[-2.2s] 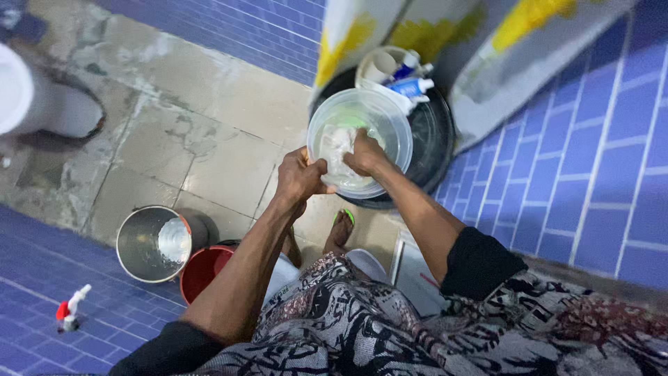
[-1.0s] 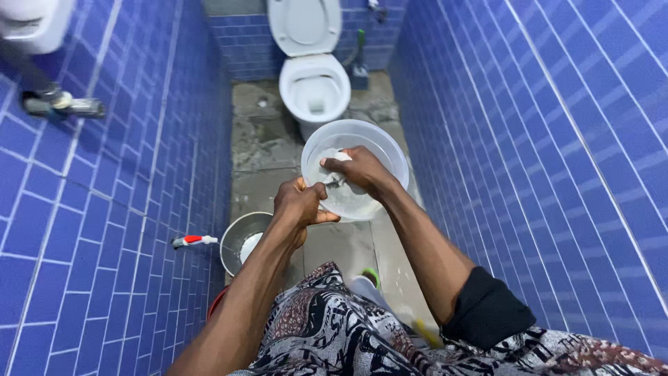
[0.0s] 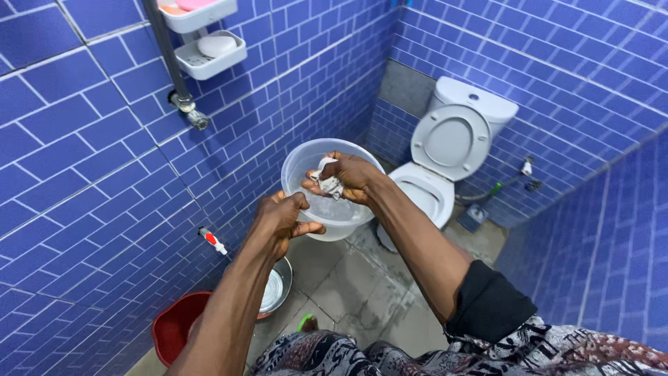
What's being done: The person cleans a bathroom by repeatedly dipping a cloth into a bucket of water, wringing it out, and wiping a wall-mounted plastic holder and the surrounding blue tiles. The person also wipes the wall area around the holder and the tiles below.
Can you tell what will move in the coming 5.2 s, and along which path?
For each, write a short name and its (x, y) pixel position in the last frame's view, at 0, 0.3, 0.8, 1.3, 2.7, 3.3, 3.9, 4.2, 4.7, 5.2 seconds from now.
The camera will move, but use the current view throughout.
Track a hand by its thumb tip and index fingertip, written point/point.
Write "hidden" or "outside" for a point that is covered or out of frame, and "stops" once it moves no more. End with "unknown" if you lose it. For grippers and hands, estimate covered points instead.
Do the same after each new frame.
clear plastic bucket: (332, 188) (321, 154) (306, 111) (309, 71) (322, 34) (329, 31) (327, 34) (322, 31) stops
white cleaning cloth: (328, 180) (301, 147) (290, 84) (293, 19) outside outside outside outside (298, 39) (299, 36)
left hand: (305, 204)/(307, 196) (293, 170)/(294, 165) (279, 120)/(282, 121) (285, 75)/(281, 81) (309, 37)/(300, 53) (315, 34)/(304, 49) (313, 39)/(304, 50) (307, 34)/(301, 47) stops
right hand: (323, 174)/(320, 161) (301, 146)/(295, 151) (281, 72)/(295, 99) outside/(293, 9) outside outside outside outside (315, 63)/(300, 58) (313, 59)/(305, 55)

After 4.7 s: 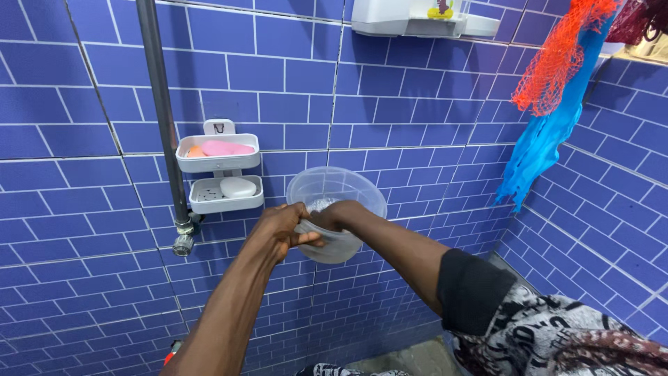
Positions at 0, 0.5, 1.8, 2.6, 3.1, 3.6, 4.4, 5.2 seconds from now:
clear plastic bucket: (336, 212) (328, 216) (293, 238) outside outside hidden hidden hidden
white cleaning cloth: (322, 210) (322, 208) (286, 210) (148, 336) outside outside outside outside
left hand: (304, 213)/(304, 217) (301, 213)/(300, 217) (270, 236)/(275, 239) outside outside unknown
right hand: (327, 242)/(318, 229) (323, 238)/(324, 228) (276, 206)/(278, 221) (136, 327)/(151, 350) outside outside outside outside

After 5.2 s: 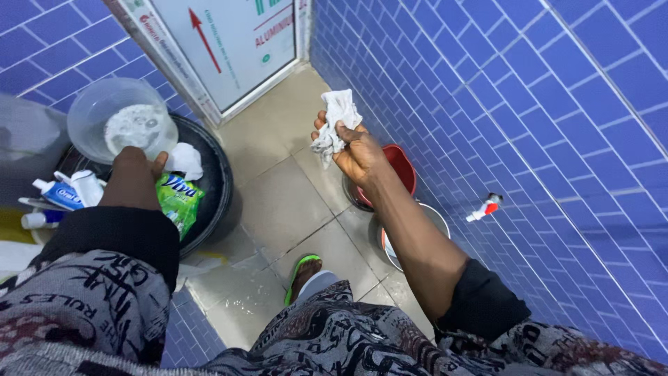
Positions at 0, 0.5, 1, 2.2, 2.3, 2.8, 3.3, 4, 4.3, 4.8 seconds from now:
clear plastic bucket: (122, 122) (129, 139) hidden hidden hidden hidden hidden hidden hidden hidden
white cleaning cloth: (335, 123) (463, 129) outside hidden hidden hidden hidden hidden hidden hidden
left hand: (140, 140)/(139, 149) (270, 72)/(264, 81) unknown
right hand: (338, 121)/(330, 107) (474, 124)/(472, 103) outside unknown

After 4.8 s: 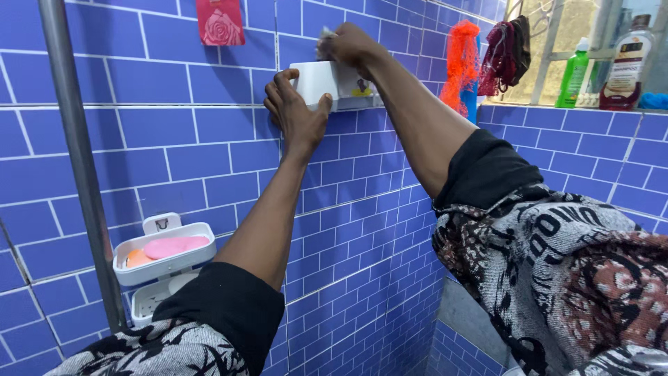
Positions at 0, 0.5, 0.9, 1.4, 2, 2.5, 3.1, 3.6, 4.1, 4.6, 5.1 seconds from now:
white cleaning cloth: (327, 44) (310, 52) (350, 58) (317, 65) (290, 60) (321, 50) (306, 49) (327, 48) (360, 45) (354, 49) (338, 48)
left hand: (326, 100)/(292, 74) (324, 101)/(291, 78) (324, 101)/(288, 76) (322, 99)/(290, 78) (323, 98)/(291, 77) (322, 100)/(291, 70) (325, 94)/(291, 59) (328, 93)/(298, 48) (327, 93)/(298, 49) (327, 94)/(296, 49) (331, 88)/(296, 61)
right hand: (316, 49)/(323, 56) (310, 44)/(316, 62) (286, 55)/(308, 69) (322, 59)/(313, 50) (287, 53)/(291, 49) (335, 39)/(329, 40) (308, 47)/(318, 42) (339, 45)/(336, 49) (357, 36)/(371, 51) (362, 45)/(359, 50) (322, 65)/(311, 45)

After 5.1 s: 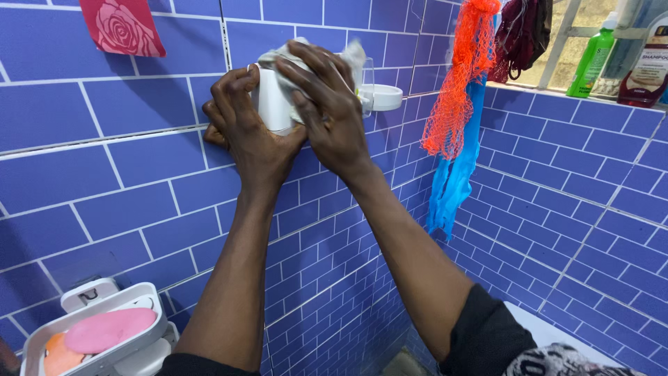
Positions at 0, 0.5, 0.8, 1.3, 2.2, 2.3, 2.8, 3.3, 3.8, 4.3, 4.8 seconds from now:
white cleaning cloth: (318, 66) (371, 65) (376, 79) (383, 77) (381, 63) (386, 69) (388, 76) (379, 75) (387, 93) (380, 66) (396, 91)
left hand: (309, 113)/(257, 79) (305, 118)/(256, 76) (305, 118)/(255, 74) (308, 117)/(261, 75) (320, 111)/(273, 78) (322, 110)/(275, 80) (323, 107)/(273, 81) (325, 110)/(272, 78) (316, 116)/(272, 77) stops
right hand: (295, 91)/(278, 61) (376, 86)/(377, 59) (386, 87)/(366, 69) (380, 68)/(369, 61) (381, 61)/(378, 58) (384, 67)/(378, 61) (385, 79)/(375, 66) (381, 78)/(375, 70) (398, 98)/(389, 99) (376, 80)/(376, 66) (397, 88)/(383, 84)

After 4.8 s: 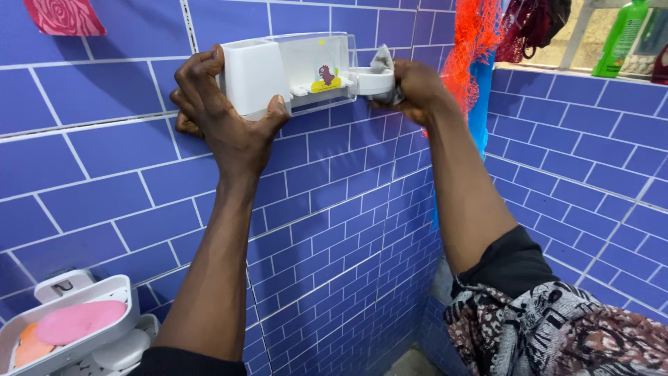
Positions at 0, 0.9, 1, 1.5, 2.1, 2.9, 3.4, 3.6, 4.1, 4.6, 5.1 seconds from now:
white cleaning cloth: (385, 73) (359, 94) (359, 100) (354, 100) (314, 111) (329, 118) (335, 114) (319, 121) (307, 127) (258, 146) (268, 169)
left hand: (282, 102)/(222, 58) (281, 107)/(223, 64) (281, 106)/(224, 65) (285, 100)/(220, 64) (279, 104)/(215, 59) (279, 110)/(210, 57) (276, 110)/(212, 62) (277, 110)/(212, 64) (272, 113)/(210, 64) (265, 117)/(211, 70) (243, 130)/(179, 92)
right hand: (386, 70)/(371, 66) (357, 104)/(365, 72) (355, 106)/(362, 82) (350, 103)/(364, 89) (310, 110)/(317, 93) (334, 114)/(330, 110) (337, 108)/(346, 75) (319, 115)/(329, 83) (307, 118)/(321, 101) (256, 130)/(246, 121) (269, 179)/(262, 149)

